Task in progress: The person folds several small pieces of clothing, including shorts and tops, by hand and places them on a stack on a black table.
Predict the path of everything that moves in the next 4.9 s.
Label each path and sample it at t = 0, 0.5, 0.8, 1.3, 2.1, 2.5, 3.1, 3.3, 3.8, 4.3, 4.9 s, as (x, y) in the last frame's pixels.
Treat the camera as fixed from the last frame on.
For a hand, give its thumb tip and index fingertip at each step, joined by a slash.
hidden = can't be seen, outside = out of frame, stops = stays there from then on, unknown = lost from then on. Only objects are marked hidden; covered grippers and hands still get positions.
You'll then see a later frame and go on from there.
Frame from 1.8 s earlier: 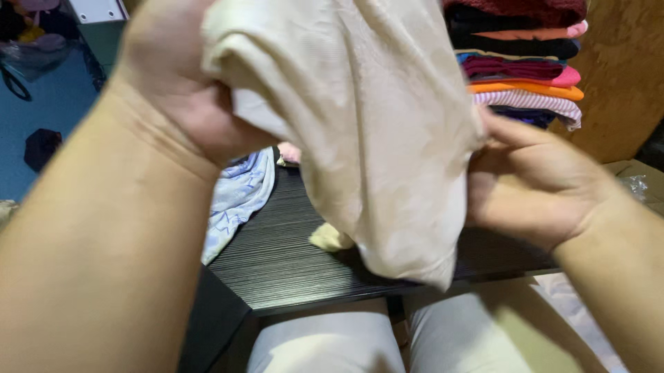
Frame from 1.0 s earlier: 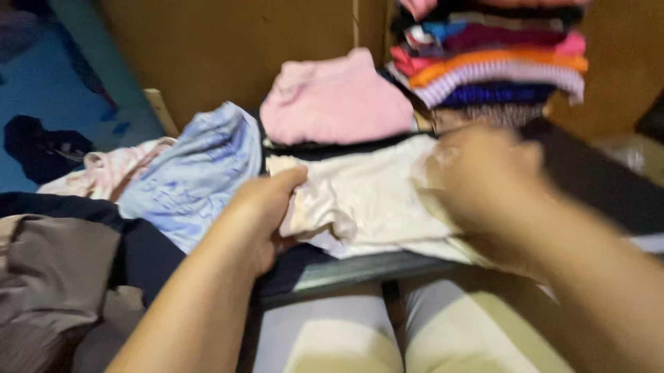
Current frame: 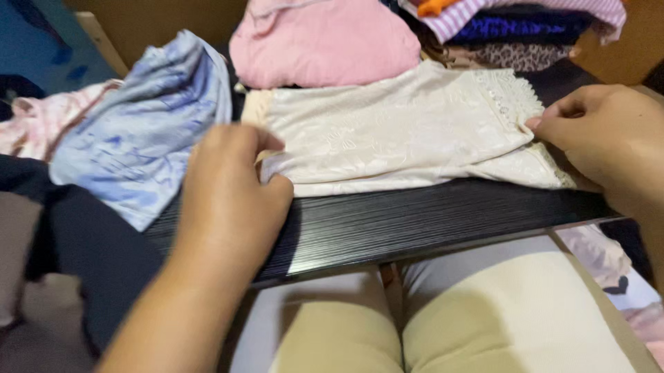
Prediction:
cream lace-trimmed shorts: (394, 135) (395, 145) (394, 140) (390, 143) (397, 145) (402, 142) (406, 171) (407, 164) (436, 154) (377, 167) (374, 157)
left hand: (275, 174)/(273, 147) (268, 170)/(248, 168) (245, 146)/(233, 154) (270, 164)/(238, 167) (271, 164)/(241, 144) (369, 127)/(360, 127) (498, 164)/(439, 108) (497, 168)/(444, 115) (397, 62)/(400, 56) (358, 132)/(376, 124) (363, 146)/(335, 121)
right hand: (532, 119)/(545, 123) (568, 96)/(573, 103) (590, 118)/(566, 136) (521, 145)/(534, 159) (540, 168)/(566, 150) (453, 114)/(469, 91) (528, 137)/(570, 162) (519, 143)/(548, 145) (457, 62)/(445, 38) (380, 159)/(382, 123) (377, 174)/(384, 133)

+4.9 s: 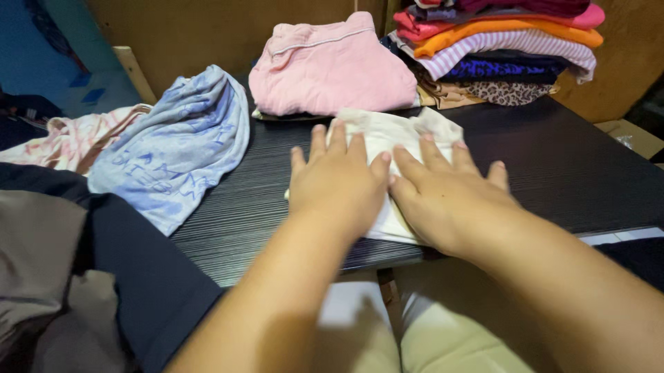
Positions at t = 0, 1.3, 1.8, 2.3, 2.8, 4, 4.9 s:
cream lace-trimmed shorts: (386, 166) (349, 81) (324, 57) (321, 66) (335, 52) stops
blue tie-dye garment: (174, 145) (174, 145) (174, 145) (174, 145) (133, 126) (408, 117) (390, 203)
left hand: (375, 154)/(348, 130) (274, 34)/(273, 4) (321, 51)/(310, 21) (317, 67)/(310, 37) (223, 137)/(205, 127) (274, 113)/(298, 86) (307, 61)/(300, 62)
right hand: (389, 182)/(395, 142) (381, 36)/(362, 27) (320, 52)/(324, 25) (317, 69)/(335, 40) (300, 120)/(311, 105) (578, 67)/(576, 39) (395, 183)/(408, 125)

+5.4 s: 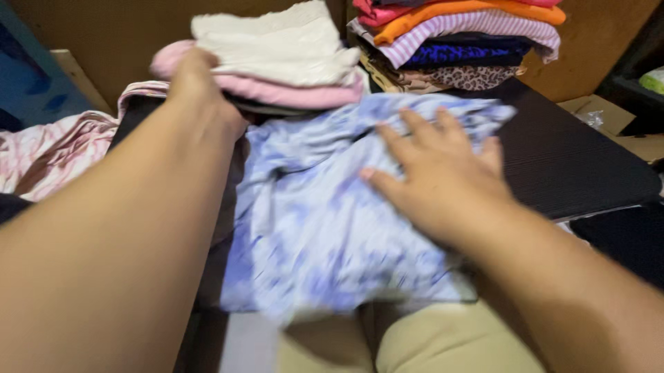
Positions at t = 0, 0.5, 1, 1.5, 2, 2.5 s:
cream lace-trimmed shorts: (275, 47) (237, 34) (202, 63) (203, 46) (160, 39) (195, 56)
blue tie-dye garment: (348, 202) (357, 186) (345, 211) (334, 193) (282, 220) (282, 220)
stack of folded clothes with pink shorts: (270, 88) (233, 59) (200, 112) (186, 85) (178, 69) (191, 109)
left hand: (217, 56)/(232, 60) (133, 30)/(157, 18) (136, 74)/(160, 69) (168, 40)/(191, 37) (86, 25)/(111, 15) (127, 48)/(132, 38)
right hand: (362, 178)/(377, 120) (388, 144)/(410, 103) (314, 168)/(330, 148) (297, 125)/(321, 134) outside/(198, 34) outside/(192, 21)

